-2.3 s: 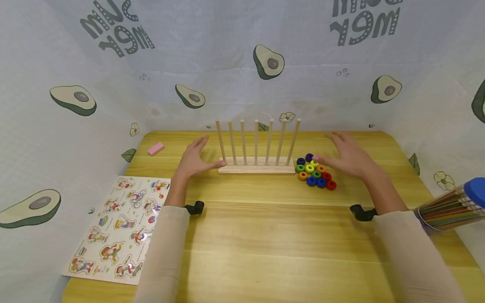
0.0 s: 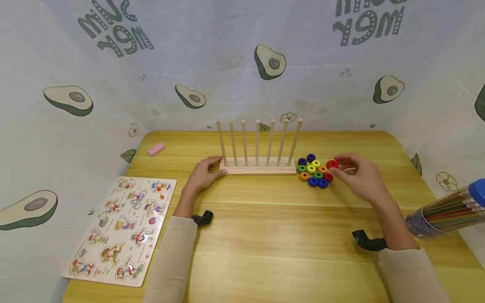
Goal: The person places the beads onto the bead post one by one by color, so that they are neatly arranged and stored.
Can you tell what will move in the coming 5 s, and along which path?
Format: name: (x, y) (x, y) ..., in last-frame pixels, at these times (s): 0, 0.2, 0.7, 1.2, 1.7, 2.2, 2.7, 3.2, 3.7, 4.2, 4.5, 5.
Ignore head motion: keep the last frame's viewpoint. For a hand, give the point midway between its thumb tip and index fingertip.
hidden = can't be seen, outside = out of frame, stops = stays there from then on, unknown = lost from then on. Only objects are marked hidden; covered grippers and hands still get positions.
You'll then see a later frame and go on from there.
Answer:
red wooden bead: (333, 165) (323, 148) (262, 125) (227, 115) (219, 120) (228, 162) stops
right hand: (343, 164) (332, 149) (270, 127) (236, 116) (226, 120) (232, 120) (269, 122) (320, 137) (340, 160) (340, 169) (340, 170) (338, 173)

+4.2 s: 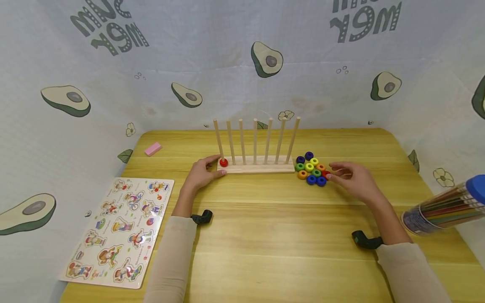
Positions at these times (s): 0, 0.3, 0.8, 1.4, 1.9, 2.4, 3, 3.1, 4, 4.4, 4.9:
red wooden bead: (326, 174) (326, 174) (327, 174) (327, 174) (328, 167) (311, 144) (256, 120) (244, 118) (212, 118) (221, 154) (221, 154)
right hand: (339, 171) (339, 172) (337, 175) (336, 175) (338, 167) (321, 144) (267, 121) (255, 118) (223, 118) (223, 118) (245, 117)

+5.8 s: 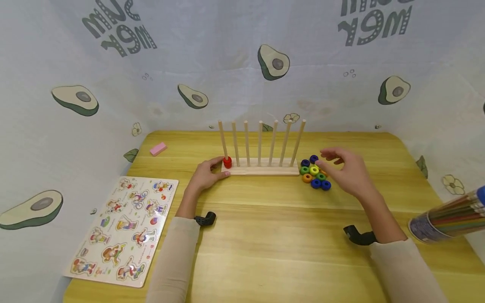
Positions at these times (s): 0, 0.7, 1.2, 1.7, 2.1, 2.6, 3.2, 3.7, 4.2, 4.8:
blue wooden bead: (326, 185) (326, 185) (327, 185) (326, 185) (328, 181) (320, 153) (267, 120) (241, 116) (234, 122) (238, 164)
right hand: (329, 157) (336, 180) (335, 184) (336, 186) (337, 182) (329, 154) (275, 121) (247, 117) (240, 122) (246, 122)

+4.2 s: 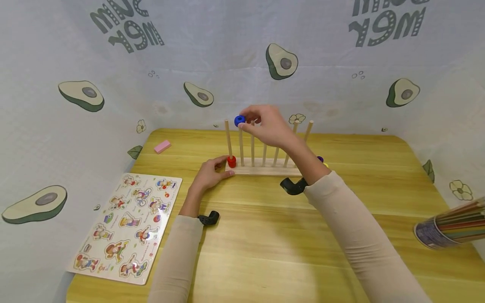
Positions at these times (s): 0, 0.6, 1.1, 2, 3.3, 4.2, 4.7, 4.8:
blue wooden bead: (240, 121) (243, 164) stops
blue wooden bead: (322, 186) (322, 186) (322, 186) (322, 186) (321, 185) (326, 164) (300, 129) (289, 126)
right hand: (247, 122) (254, 121) (285, 117) (340, 165) (330, 186) (337, 166) (310, 131) (300, 128)

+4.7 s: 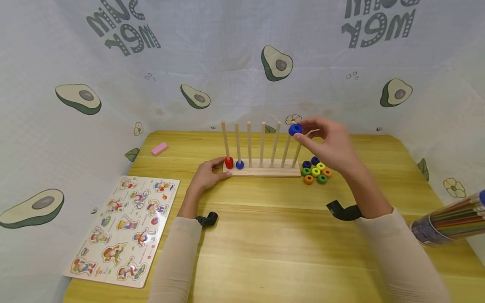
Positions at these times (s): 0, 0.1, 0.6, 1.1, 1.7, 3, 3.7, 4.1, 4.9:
blue wooden bead: (296, 130) (285, 127) (248, 117) (237, 120) (236, 125) (239, 161) stops
right hand: (305, 131) (295, 128) (257, 118) (245, 120) (246, 122) (298, 124) (338, 161) (338, 171) (332, 181)

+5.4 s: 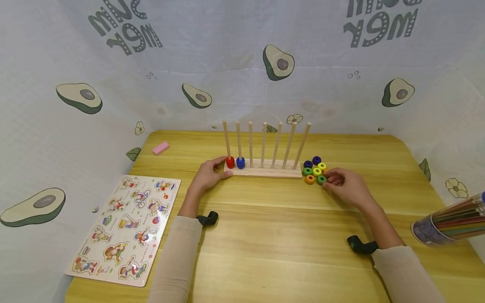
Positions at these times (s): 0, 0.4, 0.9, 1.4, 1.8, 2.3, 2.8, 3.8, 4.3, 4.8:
green wooden bead: (321, 179) (323, 179) (331, 146) (294, 122) (266, 118) (251, 120) (252, 165) stops
right hand: (334, 181) (333, 180) (341, 147) (303, 122) (274, 118) (258, 120) (258, 124) (326, 136) (324, 158) (321, 169)

